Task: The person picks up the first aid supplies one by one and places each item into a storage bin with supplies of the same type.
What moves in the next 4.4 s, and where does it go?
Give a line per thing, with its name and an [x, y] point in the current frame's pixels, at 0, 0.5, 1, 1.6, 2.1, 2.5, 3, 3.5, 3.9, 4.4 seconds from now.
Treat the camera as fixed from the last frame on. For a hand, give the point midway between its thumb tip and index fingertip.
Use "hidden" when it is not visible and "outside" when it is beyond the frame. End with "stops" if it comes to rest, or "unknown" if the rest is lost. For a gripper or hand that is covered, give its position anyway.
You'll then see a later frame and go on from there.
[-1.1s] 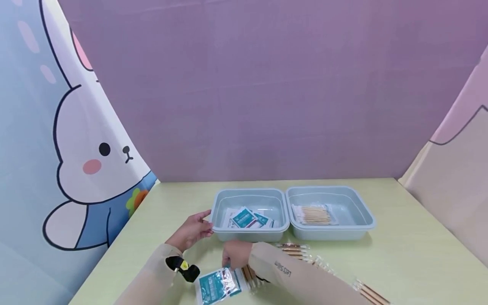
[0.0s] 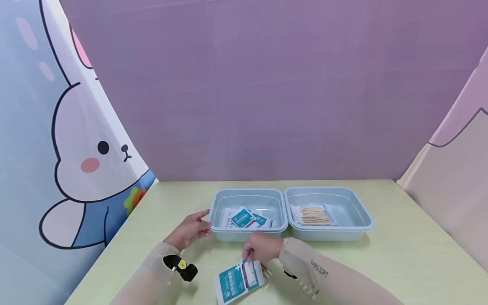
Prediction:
teal and white dressing packet: [240, 280] [238, 257] [237, 231] [243, 207] [241, 201] [241, 198] [241, 201] [247, 211] [249, 222] [249, 222]
right hand: [245, 262] [245, 243] [249, 221] [255, 203] [253, 196] [252, 192] [251, 194] [254, 202] [252, 202] [272, 197]

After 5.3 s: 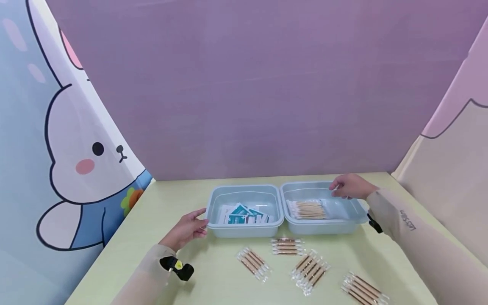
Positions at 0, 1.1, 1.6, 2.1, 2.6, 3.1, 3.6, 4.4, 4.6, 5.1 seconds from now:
pack of brown iodine swabs: [254, 264] [254, 264] [254, 264] [254, 264] [254, 264] [253, 266] [251, 268] [272, 245] [275, 235] [277, 215]

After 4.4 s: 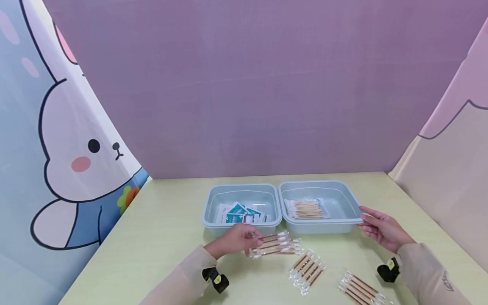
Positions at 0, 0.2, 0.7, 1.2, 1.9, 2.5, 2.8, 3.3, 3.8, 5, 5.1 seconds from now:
pack of brown iodine swabs: [271, 244] [274, 234] [276, 214] [286, 200] [297, 193] [304, 194] [304, 191] [308, 216] hidden hidden hidden
left hand: [262, 245] [266, 235] [271, 214] [279, 200] [291, 193] [298, 191] [299, 189] [302, 194] [315, 233] [290, 273] [290, 274]

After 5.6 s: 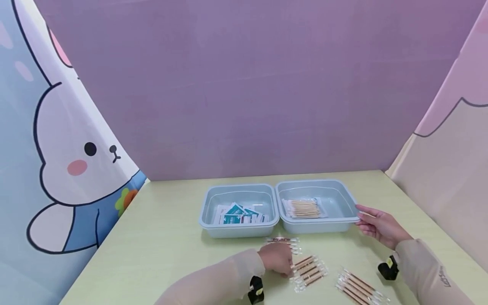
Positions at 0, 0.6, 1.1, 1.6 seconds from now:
pack of brown iodine swabs: [309, 272] [309, 266] [313, 250] [309, 215]
left hand: [285, 275] [293, 263] [300, 248] [297, 222]

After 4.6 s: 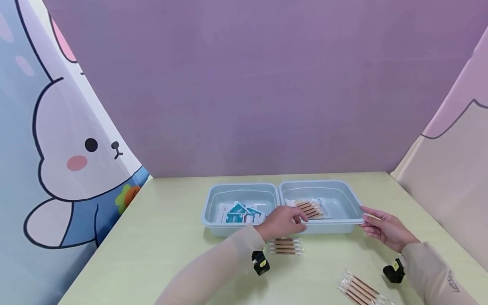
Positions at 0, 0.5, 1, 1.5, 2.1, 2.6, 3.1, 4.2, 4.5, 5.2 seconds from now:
pack of brown iodine swabs: [285, 247] [285, 247] [285, 247] [285, 247] [287, 246] [283, 248] [283, 257] [281, 260] [286, 256] [292, 229]
left hand: [306, 227] [307, 238] [297, 247] [284, 250] [276, 244] [273, 251] [268, 261] [272, 256] [276, 249] [279, 224]

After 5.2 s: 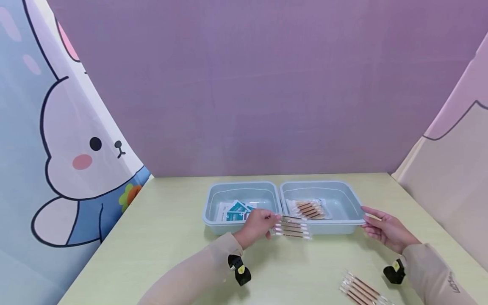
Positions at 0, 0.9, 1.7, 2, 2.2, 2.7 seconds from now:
pack of brown iodine swabs: [292, 227] [292, 210] [294, 203] [298, 200] stops
left hand: [279, 223] [279, 205] [283, 198] [287, 194] stops

